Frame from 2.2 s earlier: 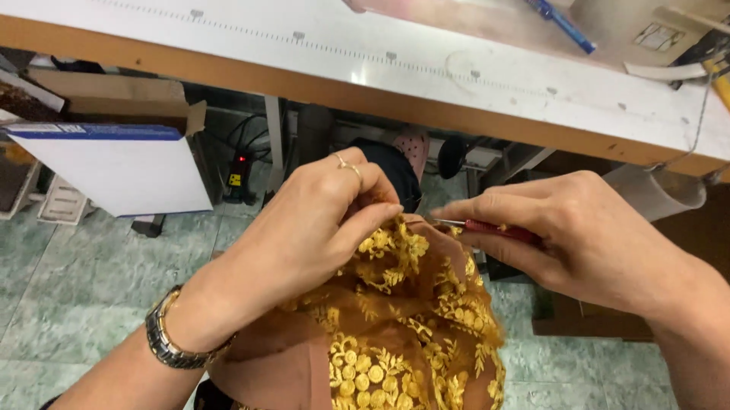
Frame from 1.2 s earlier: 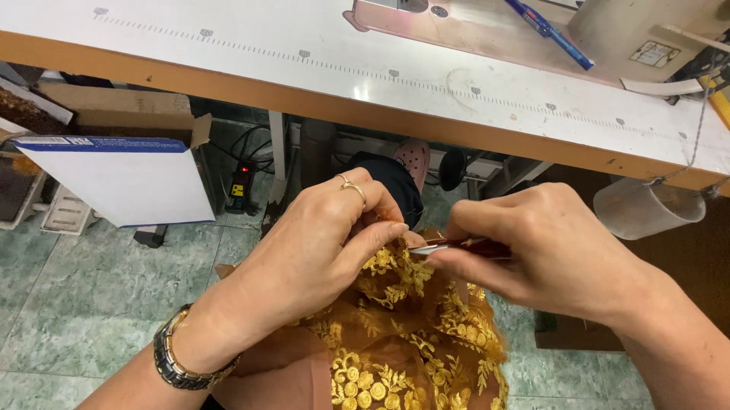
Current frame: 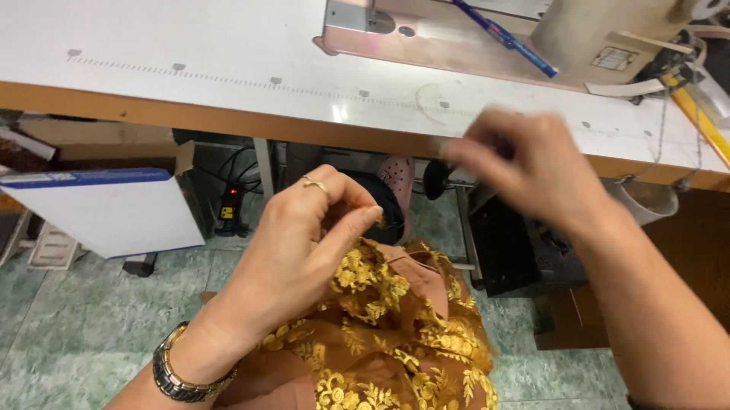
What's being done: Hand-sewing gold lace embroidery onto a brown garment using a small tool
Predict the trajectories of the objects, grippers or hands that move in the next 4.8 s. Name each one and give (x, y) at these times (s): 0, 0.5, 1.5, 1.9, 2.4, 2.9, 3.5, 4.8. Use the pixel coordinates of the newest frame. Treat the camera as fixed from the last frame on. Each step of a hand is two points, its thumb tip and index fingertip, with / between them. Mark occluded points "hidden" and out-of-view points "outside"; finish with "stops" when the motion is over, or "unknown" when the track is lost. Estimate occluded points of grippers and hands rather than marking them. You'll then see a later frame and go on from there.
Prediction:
red thread snips: (497, 148) (478, 89) (494, 95) stops
blue-handled seam ripper: hidden hidden (541, 204) outside (715, 208) (649, 234) (522, 285) (496, 294)
small brown fabric scrap: (376, 218) (408, 196) (455, 195) (682, 194) (657, 210) hidden hidden hidden
left hand: (375, 208)/(371, 223) (403, 186)/(403, 196) (458, 192)/(452, 175) (432, 224)/(439, 201) (394, 198)/(395, 181) (359, 199)/(364, 190) (371, 293)/(361, 299) (321, 255)/(323, 255)
right hand: (447, 156)/(462, 167) (478, 80)/(499, 91) (464, 197)/(471, 195) (685, 192)/(696, 200) (657, 207)/(665, 208) (651, 197)/(677, 216) (462, 280)/(453, 251) (455, 282)/(447, 281)

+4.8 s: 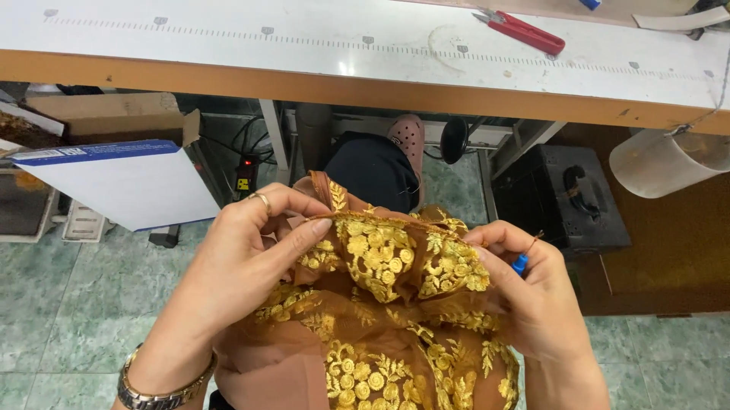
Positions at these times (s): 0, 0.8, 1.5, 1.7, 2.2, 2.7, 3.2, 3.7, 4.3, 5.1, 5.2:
brown garment with gold lace: (371, 313) (361, 317) (350, 319) (351, 318) (351, 318) (365, 321) (375, 317) (370, 317) (351, 319) (342, 319) (342, 320)
blue-handled seam ripper: (521, 262) (520, 259) (522, 253) (521, 252) (521, 249) (519, 265) (534, 258) (481, 264) (418, 272) (420, 283) (420, 284)
left hand: (324, 223)/(328, 222) (318, 248)/(326, 243) (282, 232)/(313, 228) (278, 228)/(310, 230) (317, 261)/(323, 233) (405, 235)/(398, 198) (419, 238)/(408, 251) (407, 242)/(413, 257) (387, 246)/(388, 242) (369, 233)/(389, 248) (369, 232)/(388, 248)
right hand: (474, 249)/(465, 248) (475, 247)/(466, 247) (482, 238)/(474, 236) (482, 237)/(474, 234) (482, 237)/(474, 234) (467, 252)/(460, 249) (532, 236)/(495, 202) (442, 266)/(421, 240) (422, 278)/(406, 243) (402, 271)/(392, 240) (401, 271)/(392, 239)

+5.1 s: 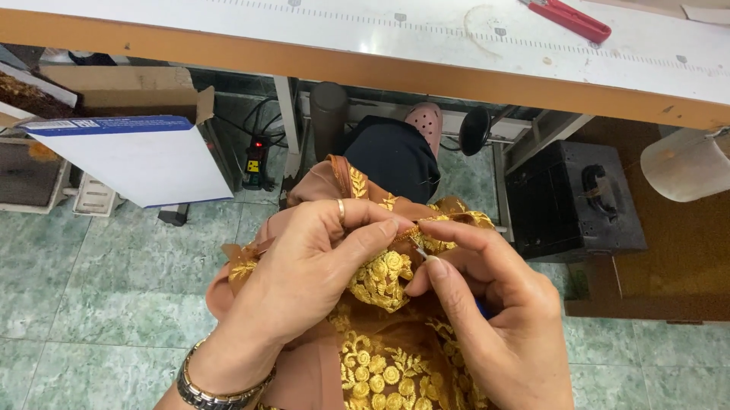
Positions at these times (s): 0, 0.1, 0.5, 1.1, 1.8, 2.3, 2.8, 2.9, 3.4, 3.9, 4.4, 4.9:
brown garment with gold lace: (371, 313) (370, 314) (370, 314) (370, 314) (370, 315) (369, 315) (370, 315) (370, 315) (377, 316) (384, 322) (384, 334) (384, 340)
blue-handled seam ripper: (451, 279) (450, 279) (449, 278) (449, 278) (450, 277) (448, 278) (449, 278) (449, 278) (452, 274) (474, 282) hidden hidden
left hand: (398, 223)/(416, 239) (398, 222)/(416, 240) (397, 223)/(416, 238) (393, 219)/(413, 241) (398, 223)/(418, 240) (401, 230)/(417, 235) (403, 231)/(420, 240) (405, 232)/(419, 245) (417, 251)/(429, 249) (423, 245)/(428, 235) (434, 255)/(440, 243) (425, 241)/(422, 250)
right hand: (432, 265)/(422, 231) (431, 264)/(421, 231) (429, 265)/(421, 230) (430, 265)/(420, 232) (430, 262)/(420, 232) (428, 264)/(421, 233) (429, 265)/(422, 235) (432, 263)/(421, 231) (453, 242)/(419, 235) (469, 235)/(445, 230) (466, 245)/(446, 242) (453, 260)/(443, 235)

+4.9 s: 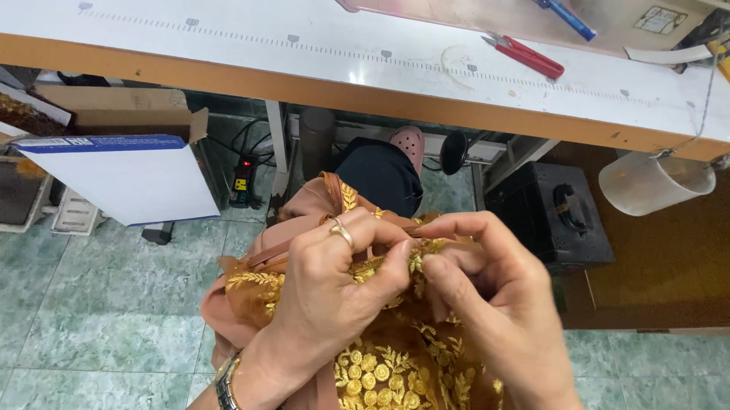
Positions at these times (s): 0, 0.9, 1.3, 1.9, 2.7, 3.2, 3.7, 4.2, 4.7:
blue-handled seam ripper: hidden (454, 244) (450, 260) (448, 260) (440, 243) (461, 263) (455, 248) (453, 252) (458, 255)
left hand: (405, 243)/(403, 252) (396, 243)/(394, 241) (394, 241)/(391, 240) (389, 240)/(385, 238) (400, 264)/(394, 265) (408, 269)/(395, 264) (419, 281)/(416, 271) (411, 273)/(414, 270) (397, 257)/(395, 269)
right hand: (429, 260)/(421, 240) (416, 244)/(418, 261) (402, 253)/(398, 255) (400, 252)/(394, 248) (430, 262)/(419, 271) (420, 277)/(428, 287) (433, 261)/(437, 275) (426, 261)/(428, 271) (428, 261)/(432, 274)

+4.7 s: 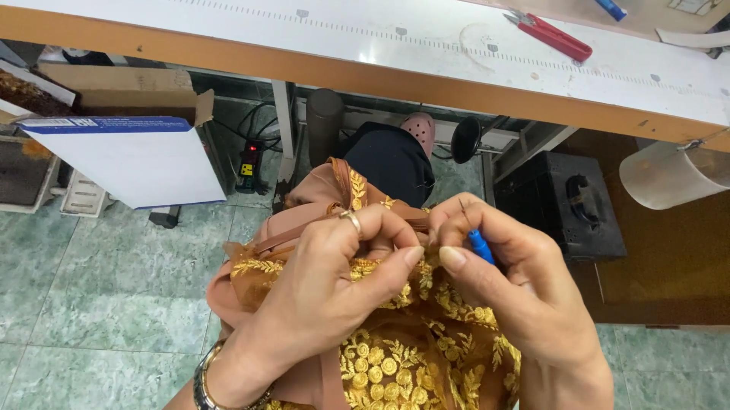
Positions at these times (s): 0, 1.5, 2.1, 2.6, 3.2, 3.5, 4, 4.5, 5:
blue-handled seam ripper: (480, 247) (494, 251) (476, 241) (496, 248) (477, 250) (471, 246) (459, 265) (472, 255) (477, 254)
left hand: (415, 248)/(411, 260) (407, 249)/(400, 262) (413, 254)/(406, 258) (400, 245)/(396, 251) (414, 261)/(404, 261) (408, 267)/(403, 267) (410, 275)/(401, 266) (403, 274)/(400, 266) (402, 272)/(395, 266)
right hand: (447, 253)/(450, 267) (427, 246)/(466, 254) (438, 255)/(465, 253) (430, 254)/(429, 242) (426, 255)/(433, 268) (436, 258)/(436, 269) (413, 273)/(436, 292) (446, 273)/(452, 283) (437, 268)/(451, 280)

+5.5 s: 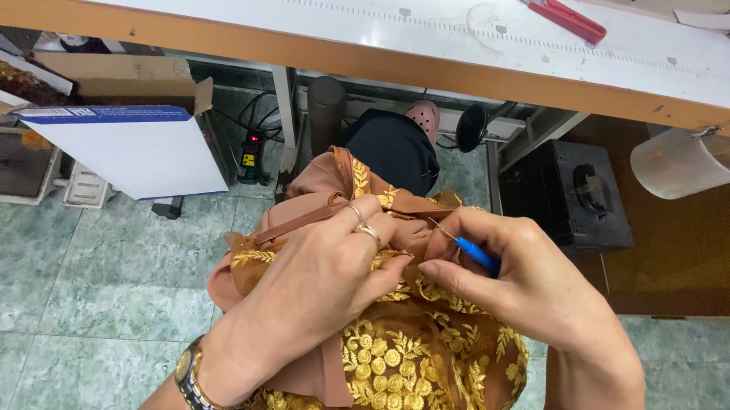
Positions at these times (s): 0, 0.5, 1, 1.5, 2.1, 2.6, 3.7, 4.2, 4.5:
brown garment with gold lace: (376, 313) (378, 315) (378, 310) (378, 309) (377, 307) (375, 313) (372, 308) (369, 297) (368, 299)
blue-handled seam ripper: (477, 255) (469, 257) (495, 249) (482, 259) (515, 259) (486, 258) (467, 256) (486, 244) (485, 246)
left hand: (400, 256)/(382, 248) (403, 267)/(398, 252) (416, 267)/(407, 267) (404, 254)/(415, 248) (422, 268)/(413, 266) (422, 235)/(419, 248) (399, 253)/(369, 263) unknown
right hand: (424, 270)/(438, 270) (426, 271)/(462, 278) (463, 276)/(470, 282) (429, 272)/(426, 279) (498, 283)/(484, 292) (445, 250)/(422, 215) (438, 245)/(450, 275) (457, 240)/(462, 268) (456, 242)/(462, 268)

